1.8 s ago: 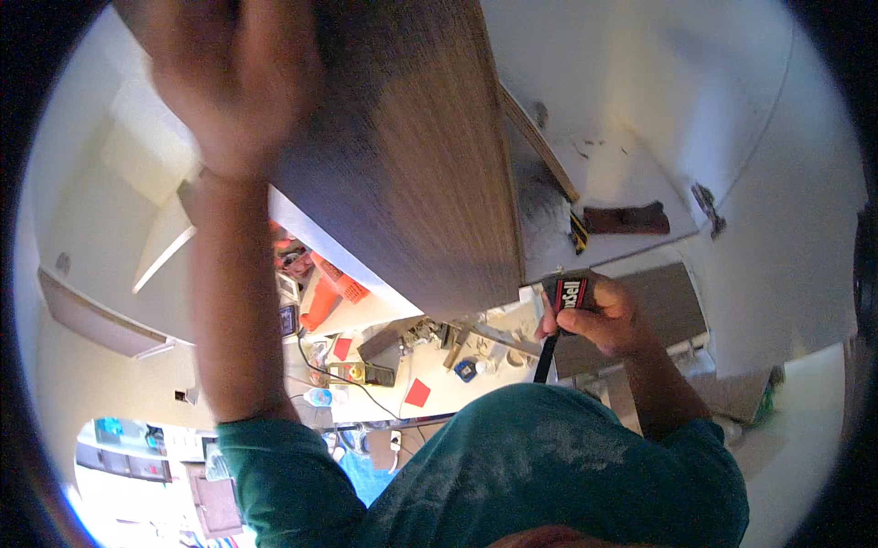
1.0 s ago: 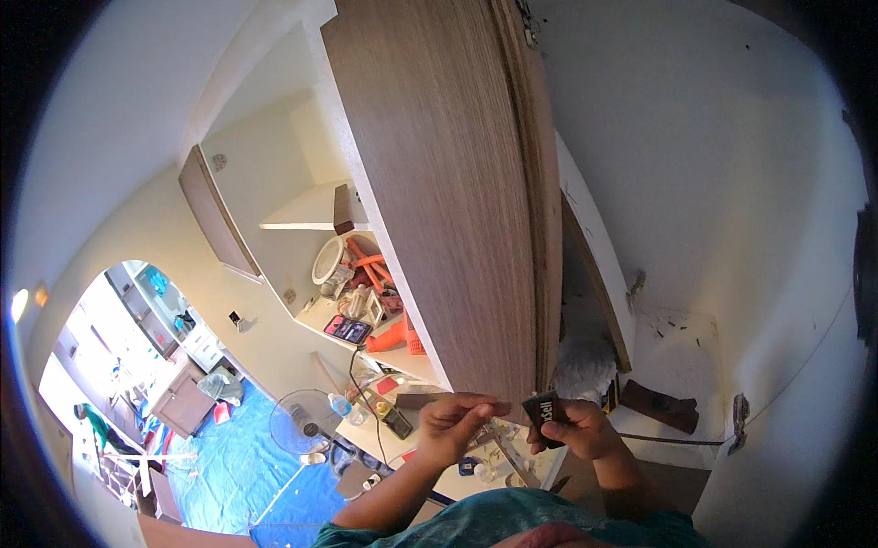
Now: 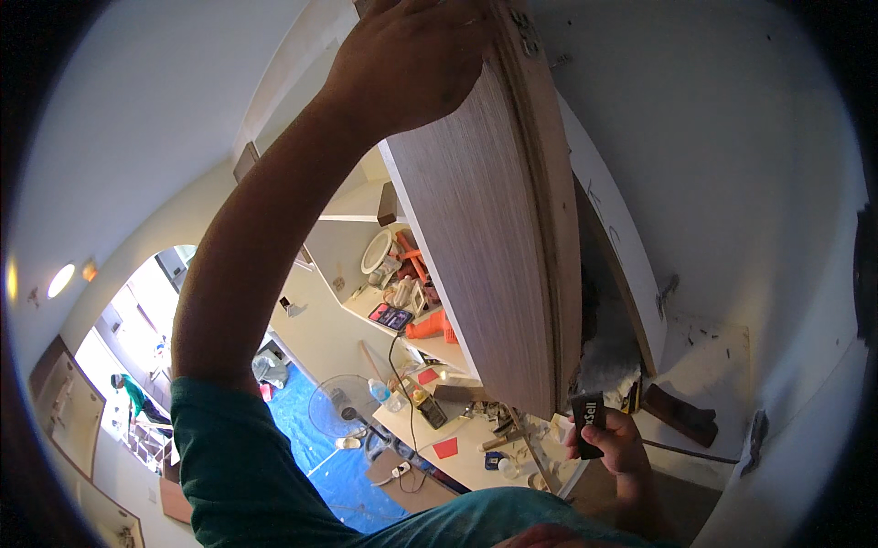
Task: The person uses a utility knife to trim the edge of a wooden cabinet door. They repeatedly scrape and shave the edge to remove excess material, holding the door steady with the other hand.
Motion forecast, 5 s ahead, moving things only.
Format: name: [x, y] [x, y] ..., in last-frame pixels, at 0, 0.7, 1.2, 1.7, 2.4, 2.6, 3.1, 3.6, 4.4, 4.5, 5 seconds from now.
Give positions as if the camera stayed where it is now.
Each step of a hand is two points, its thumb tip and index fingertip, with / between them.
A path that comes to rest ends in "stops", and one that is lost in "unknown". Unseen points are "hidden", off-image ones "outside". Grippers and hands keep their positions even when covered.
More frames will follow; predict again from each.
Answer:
flat metal trimming blade with black label: [589, 422] [618, 322] [536, 158] [535, 158] [536, 124] [540, 176] [541, 173] [532, 160] [524, 133] [522, 125] [519, 113]
left hand: [476, 45]/[485, 18] [499, 240]/[498, 221] [541, 187]/[528, 187] [538, 179]/[529, 181] [521, 161]/[516, 158] [502, 171]/[501, 168] [506, 178]/[504, 172] [502, 181]/[500, 173] [505, 186]/[500, 174] stops
right hand: [585, 429]/[575, 422] [613, 365]/[613, 316] [553, 214]/[552, 155] [551, 209]/[548, 155] [542, 157]/[543, 115] [546, 206]/[548, 159] [545, 208]/[547, 162] [537, 197]/[543, 150] [529, 170]/[536, 128] [529, 165]/[536, 123] [523, 143]/[529, 104]

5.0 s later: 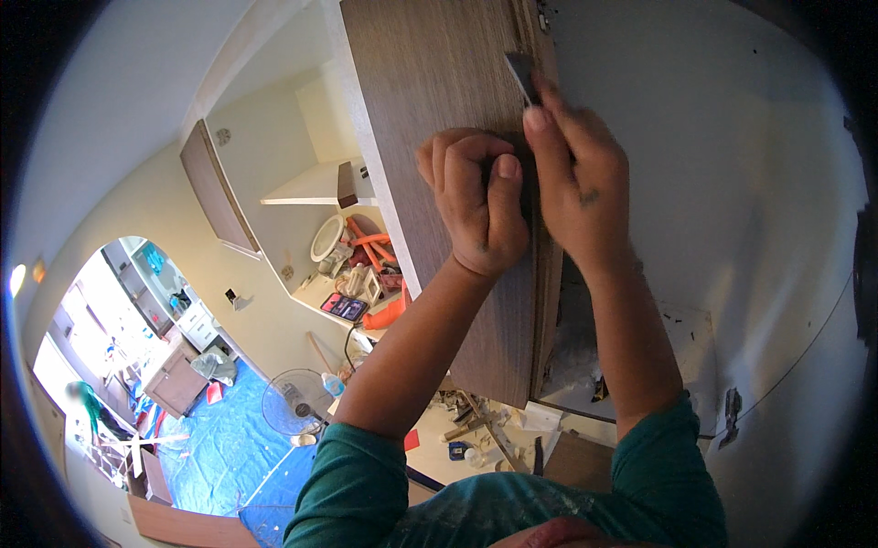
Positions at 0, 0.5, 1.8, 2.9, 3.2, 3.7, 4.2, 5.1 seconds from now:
flat metal trimming blade with black label: [527, 86] [536, 166] [534, 159] [532, 145] [531, 141] [528, 109] [530, 121] [529, 106]
left hand: [509, 161]/[499, 148] [500, 173]/[485, 144] [493, 179]/[474, 145] stops
right hand: [531, 118]/[536, 79] [551, 200]/[547, 154] [539, 202]/[545, 155] [537, 171]/[540, 128] [537, 166]/[543, 123] [531, 143]/[539, 103] [532, 149]/[541, 107] [534, 129]/[540, 94]

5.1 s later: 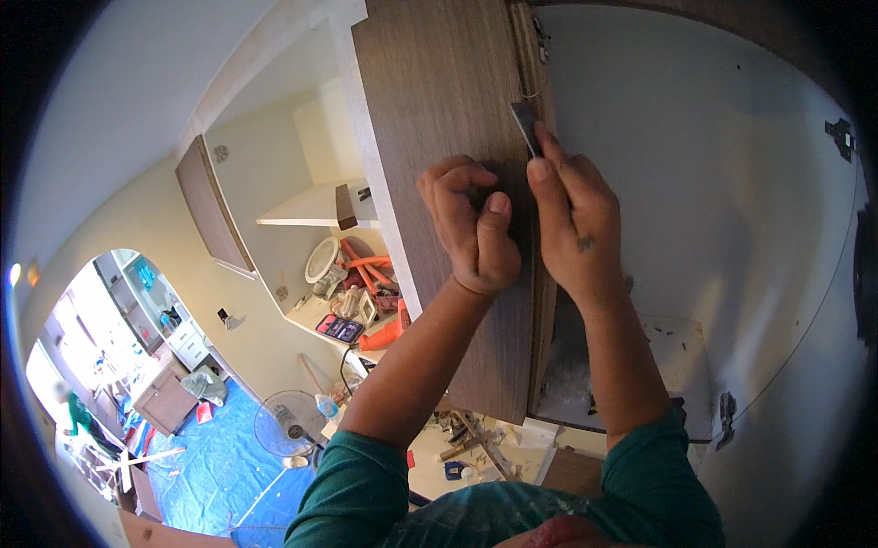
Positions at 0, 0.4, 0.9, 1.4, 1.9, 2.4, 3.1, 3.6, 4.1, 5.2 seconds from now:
flat metal trimming blade with black label: [528, 134] [522, 97] [522, 87] [533, 105] [615, 354] [626, 376] [620, 383] [621, 382] [624, 381] [608, 138]
left hand: [500, 202]/[481, 174] [501, 203]/[481, 174] [500, 207]/[480, 178] [497, 200]/[479, 173] [525, 188]/[505, 147] [497, 19]/outside outside outside outside [474, 56]/[472, 55]
right hand: [533, 156]/[538, 123] [532, 136]/[537, 104] [526, 118]/[533, 86] [539, 139]/[545, 97] [605, 376]/[595, 347] [618, 381]/[613, 372] [614, 388]/[608, 377] [615, 389]/[608, 378] [616, 387]/[609, 378] [597, 162]/[606, 108]

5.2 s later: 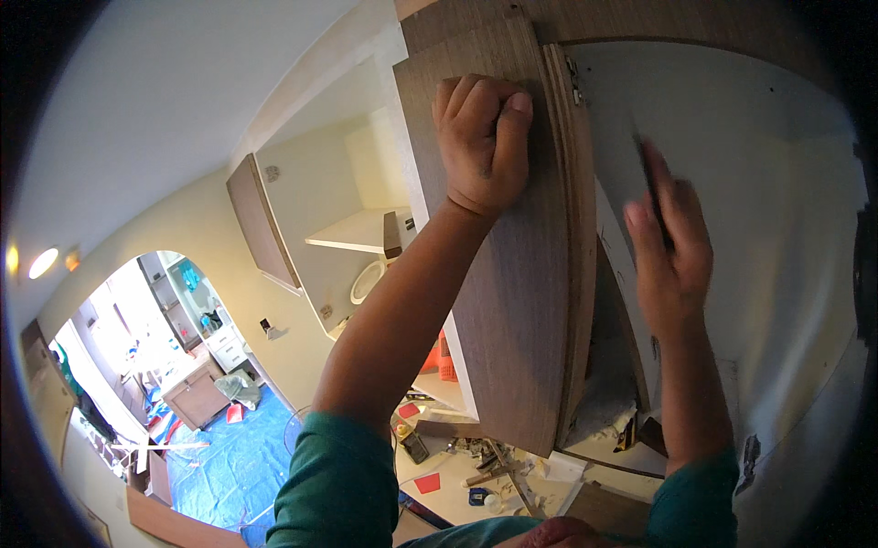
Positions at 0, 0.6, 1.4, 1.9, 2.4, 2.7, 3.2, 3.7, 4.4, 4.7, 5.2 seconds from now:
flat metal trimming blade with black label: [650, 185] [548, 52] [547, 42] [544, 39] [540, 33] [542, 33] [542, 33] [539, 26] [542, 32] [537, 31] [658, 303]
left hand: [521, 100]/[519, 97] [555, 60]/[543, 82] [554, 55]/[537, 78] [555, 53]/[537, 79] [557, 49]/[538, 76] [557, 50]/[537, 73] [554, 46]/[537, 68] [546, 42]/[528, 65] [554, 48]/[537, 71] [554, 48]/[536, 73] [538, 28]/[513, 18]
right hand: [639, 210]/[648, 153] [558, 107]/[563, 73] [572, 97]/[570, 72] [570, 94]/[566, 70] [566, 90]/[563, 69] [567, 88]/[563, 64] [569, 85]/[565, 63] [566, 81]/[561, 64] [565, 83]/[563, 64] [561, 87]/[559, 63] [658, 322]/[657, 290]

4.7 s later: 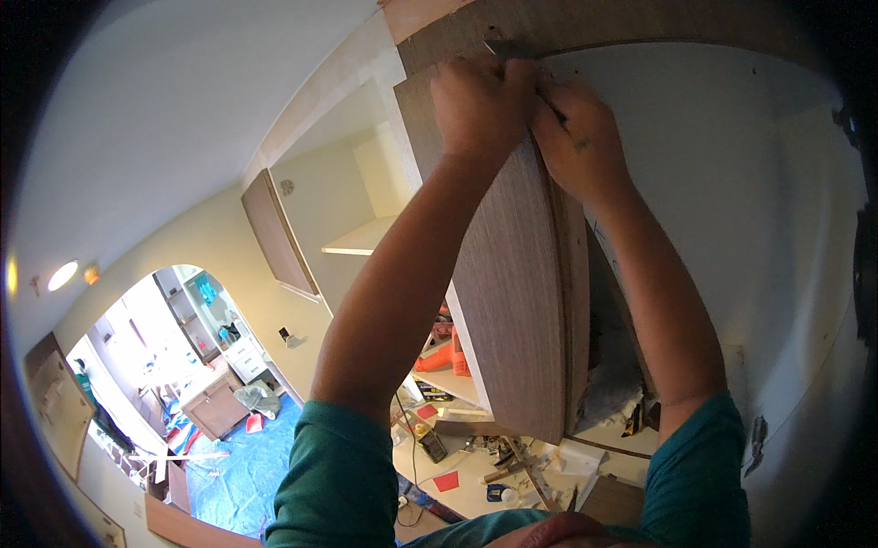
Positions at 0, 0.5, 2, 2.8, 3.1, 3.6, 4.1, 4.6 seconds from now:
flat metal trimming blade with black label: [505, 51] [642, 285] [653, 400] stops
left hand: [520, 65]/[508, 88] [508, 46]/[486, 38] [449, 32]/[442, 24] [497, 38]/[484, 26] [474, 22]/[455, 15] [484, 45]/[453, 37] [490, 35]/[475, 44] [512, 73]/[486, 31]
right hand: [528, 99]/[528, 76] [642, 303]/[642, 274] [647, 413]/[657, 393] stops

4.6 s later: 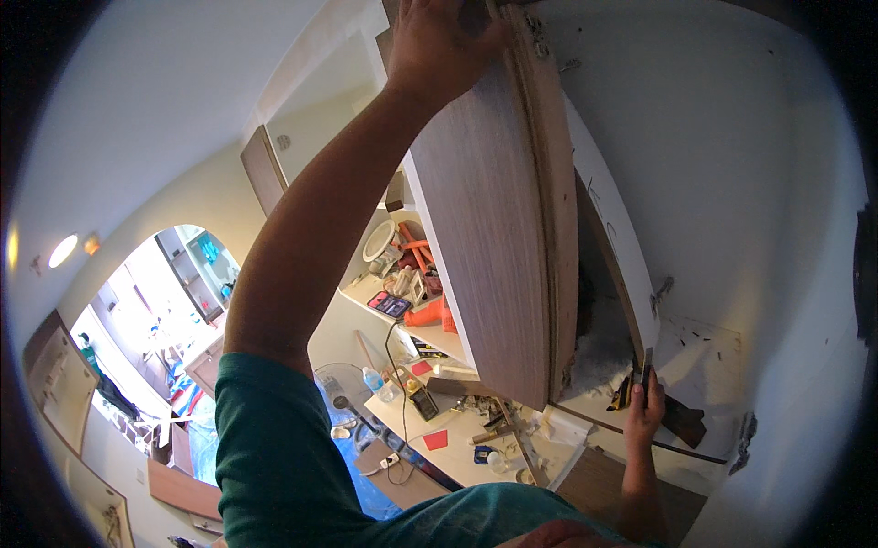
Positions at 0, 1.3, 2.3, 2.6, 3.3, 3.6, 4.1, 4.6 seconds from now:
flat metal trimming blade with black label: [646, 371] [648, 373] [662, 374] [617, 326] [552, 224] [549, 219] [552, 225] [549, 227]
left hand: [499, 20]/outside [511, 94]/[533, 94] [483, 174]/[495, 154] [436, 40]/[413, 10] [438, 43]/[418, 11] unknown
right hand: [640, 387]/[651, 370] [640, 385]/[652, 368] [650, 383]/[665, 364] [603, 337]/[618, 304] [543, 251]/[556, 206] [542, 246]/[555, 203] [544, 252]/[559, 204] [543, 253]/[554, 213]

